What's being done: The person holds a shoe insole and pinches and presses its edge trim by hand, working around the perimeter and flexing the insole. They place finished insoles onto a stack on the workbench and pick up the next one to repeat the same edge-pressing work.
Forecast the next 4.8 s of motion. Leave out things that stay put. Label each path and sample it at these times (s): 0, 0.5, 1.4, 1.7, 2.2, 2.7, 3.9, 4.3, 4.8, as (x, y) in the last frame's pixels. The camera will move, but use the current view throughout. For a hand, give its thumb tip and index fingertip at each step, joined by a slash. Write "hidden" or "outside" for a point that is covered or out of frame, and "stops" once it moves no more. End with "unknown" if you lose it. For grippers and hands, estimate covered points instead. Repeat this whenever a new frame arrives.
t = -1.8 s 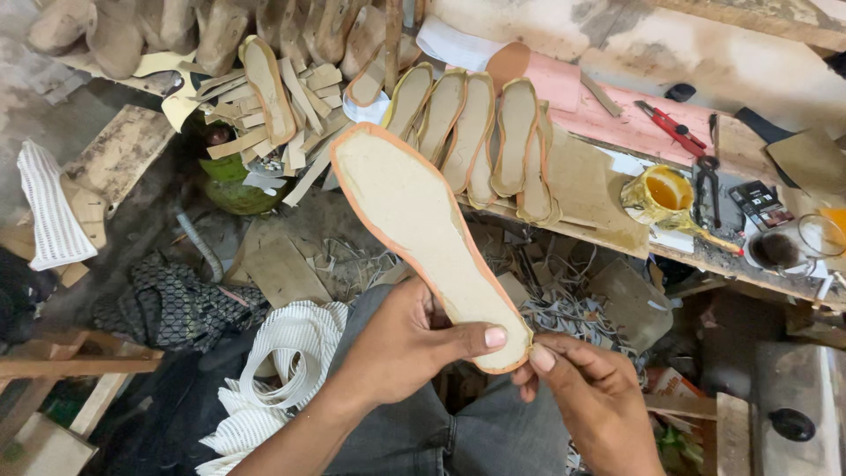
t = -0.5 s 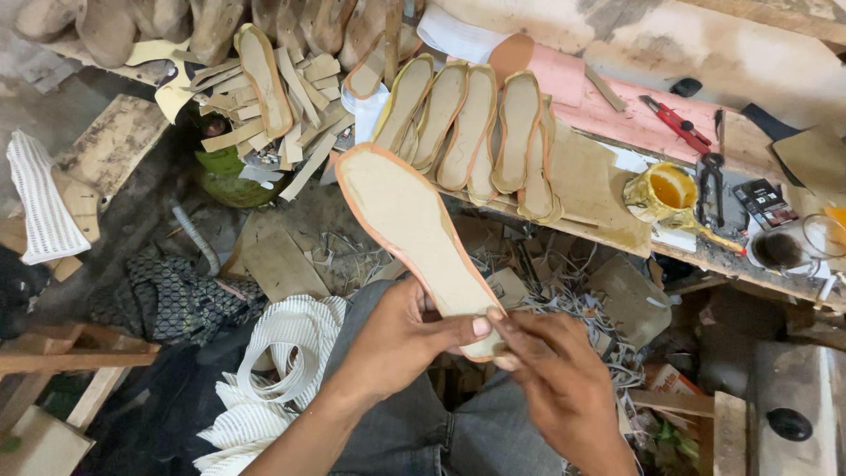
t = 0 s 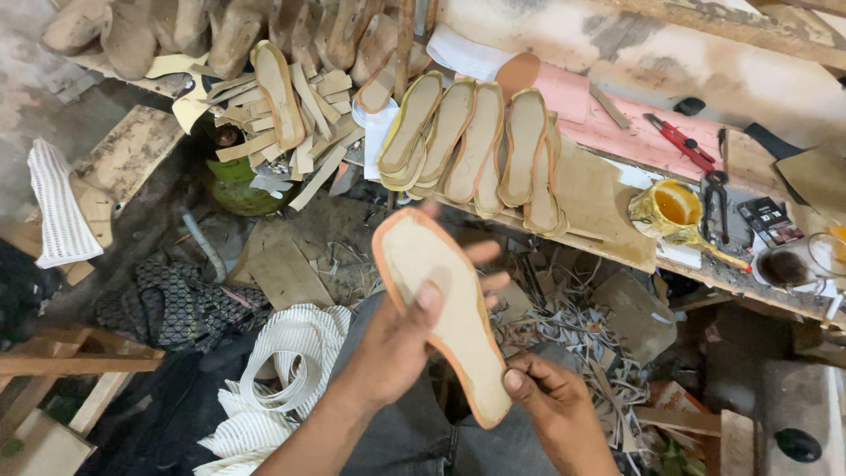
tan insole with orange trim: (443, 311) (568, 247) hidden hidden hidden hidden hidden hidden hidden
tan insole with orange trim: (522, 147) (522, 147) (522, 147) (522, 147) (525, 135) (569, 209) (453, 341) (433, 334) (446, 330)
left hand: (421, 295)/(431, 221) (322, 235)/(371, 236) (382, 169)/(374, 170) (397, 165)/(359, 148) (536, 199)/(510, 157) (518, 229)/(504, 183) (512, 361)/(502, 341) (513, 376)/(504, 352) (505, 387)/(531, 326)
right hand: (507, 373)/(500, 376) (658, 375)/(629, 366) outside (795, 396)/(794, 381) (605, 379)/(606, 360) (588, 366)/(632, 322) (549, 337)/(522, 328) (546, 341)/(524, 329) (564, 331)/(545, 323)

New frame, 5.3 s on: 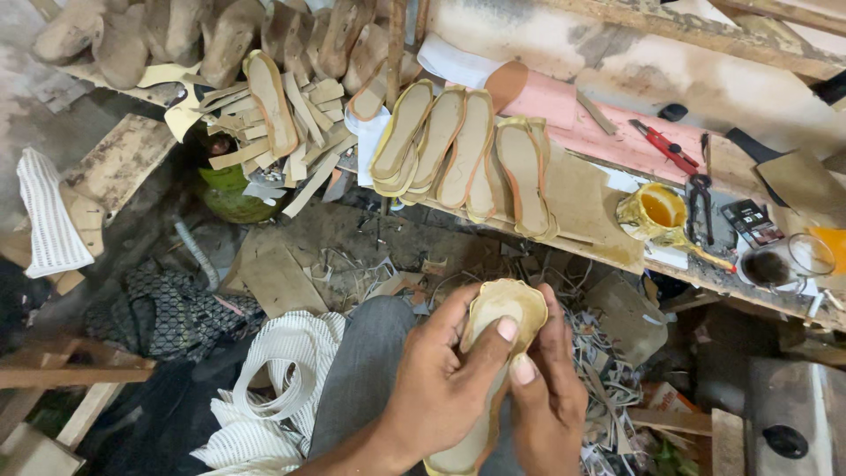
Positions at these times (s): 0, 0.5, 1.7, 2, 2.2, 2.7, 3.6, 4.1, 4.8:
tan insole with orange trim: (484, 377) (443, 387) (473, 395) (512, 341) (486, 164) (364, 288) (387, 256) (423, 227) (486, 266)
left hand: (511, 325)/(508, 293) (494, 350)/(506, 297) (498, 341)/(501, 288) (498, 318)/(496, 286) (442, 271)/(420, 250) (494, 308)/(494, 300) (489, 315)/(478, 290) (501, 325)/(491, 295) (498, 377)/(502, 329)
right hand: (516, 354)/(541, 295) (551, 361)/(538, 321) (550, 337)/(516, 316) (547, 316)/(540, 304) (549, 336)/(544, 307) (488, 363)/(540, 308) (511, 358)/(525, 314) (541, 337)/(516, 341) (525, 357)/(506, 354)

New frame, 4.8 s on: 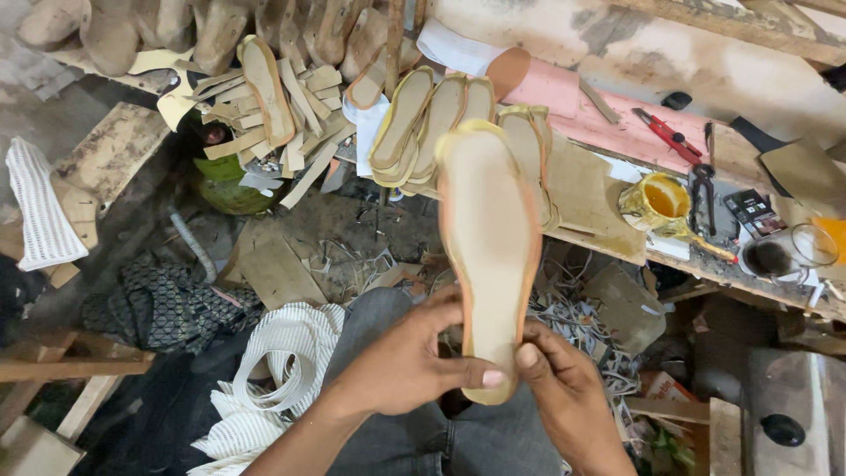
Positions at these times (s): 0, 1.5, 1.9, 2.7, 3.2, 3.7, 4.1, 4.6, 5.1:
tan insole with orange trim: (489, 258) (443, 400) (431, 405) (471, 380) (396, 241) (398, 234) (427, 242) (453, 246) (470, 239)
left hand: (501, 370)/(505, 322) (517, 396)/(533, 300) (500, 396)/(526, 312) (519, 331)/(521, 298) (485, 299)/(484, 278) (490, 308)/(491, 287) (492, 321)/(494, 295) (496, 331)/(491, 292) (501, 347)/(503, 306)
right hand: (527, 349)/(507, 346) (547, 363)/(510, 371) (516, 384)/(499, 392) (528, 334)/(513, 313) (502, 358)/(520, 291) (524, 355)/(528, 300) (543, 351)/(540, 303) (544, 353)/(518, 340) (537, 361)/(518, 356)

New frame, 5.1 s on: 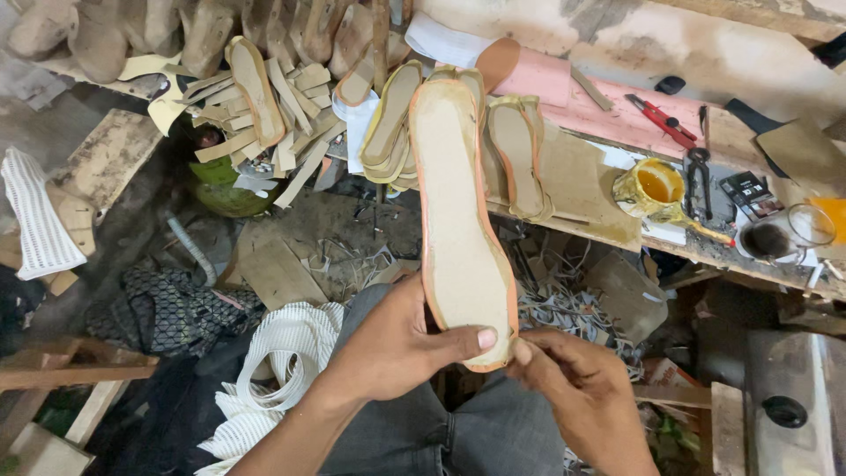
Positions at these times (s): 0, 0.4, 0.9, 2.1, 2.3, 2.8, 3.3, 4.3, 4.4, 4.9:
tan insole with orange trim: (461, 231) (464, 236) (414, 247) (565, 274) (512, 229) outside hidden hidden hidden hidden
tan insole with orange trim: (516, 160) (516, 160) (516, 160) (516, 160) (516, 160) (516, 160) (516, 160) (558, 182) (518, 201) (542, 208)
tan insole with orange trim: (535, 136) (535, 136) (535, 136) (535, 136) (535, 136) (535, 136) (535, 136) (538, 198) (506, 209) (423, 235)
left hand: (492, 337)/(494, 297) (501, 341)/(505, 308) (500, 321)/(505, 319) (517, 376)/(489, 311) (472, 304)/(490, 296) (440, 296)/(457, 288) (443, 298)/(462, 301) (500, 266)/(489, 243) (519, 260)/(500, 225) (423, 287)/(420, 257)
right hand: (533, 351)/(514, 346) (524, 327)/(518, 353) (538, 334)/(517, 323) (570, 318)/(555, 282) (545, 325)/(548, 280) outside outside (559, 259)/(564, 239) (527, 297)/(539, 271) (536, 290)/(550, 255)

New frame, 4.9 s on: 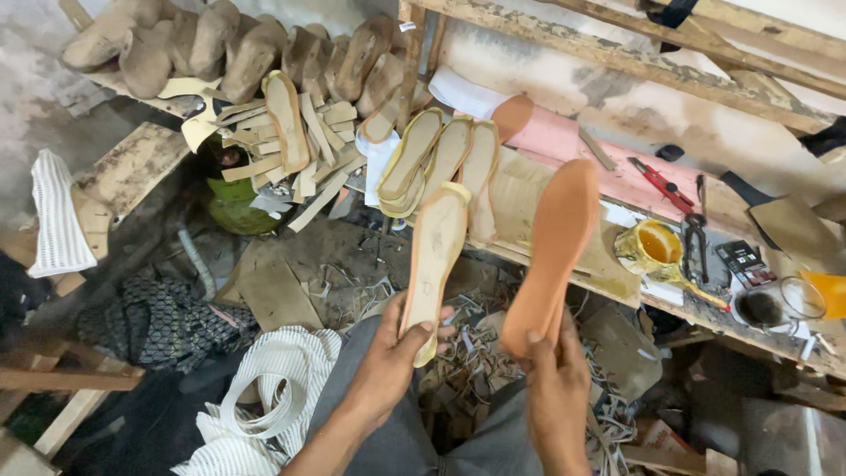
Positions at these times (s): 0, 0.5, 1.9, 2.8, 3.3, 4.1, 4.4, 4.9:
tan insole with orange trim: (551, 258) (528, 201) stops
tan insole with orange trim: (434, 271) (466, 281) (423, 286) (532, 343) (483, 385) (437, 382) (439, 364) (472, 396)
left hand: (426, 322)/(425, 293) (440, 361)/(448, 321) (496, 358)/(477, 344) (503, 390)/(491, 315) (507, 376)/(501, 359) (493, 395)/(480, 374) (513, 430)/(517, 328) (501, 356)/(502, 313)
right hand: (537, 336)/(552, 302) (540, 307)/(529, 329) (504, 398)/(509, 340) (529, 379)/(541, 346) (562, 383)/(536, 362) (532, 364)/(513, 360) (549, 344)/(528, 336) (519, 366)/(531, 316)

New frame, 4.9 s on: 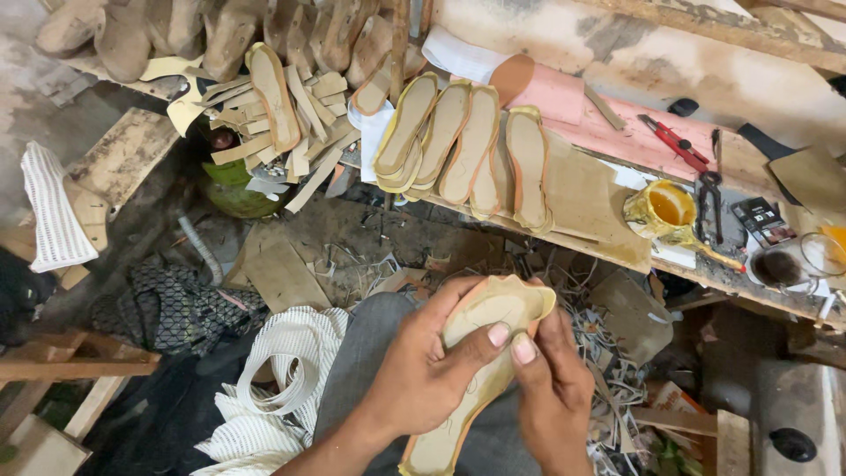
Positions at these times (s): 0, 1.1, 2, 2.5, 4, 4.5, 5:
tan insole with orange trim: (469, 377) (496, 334) (498, 341) (475, 324) (449, 327) stops
left hand: (503, 331)/(504, 287) (507, 347)/(501, 263) (515, 369)/(522, 292) (503, 350)/(510, 282) (488, 342)/(505, 299) (500, 352)/(518, 309) (492, 373)/(496, 269)
right hand: (524, 339)/(535, 288) (535, 353)/(548, 343) (523, 356)/(524, 329) (509, 347)/(513, 327) (509, 346)/(500, 326) (513, 347)/(513, 343) (510, 374)/(514, 363)

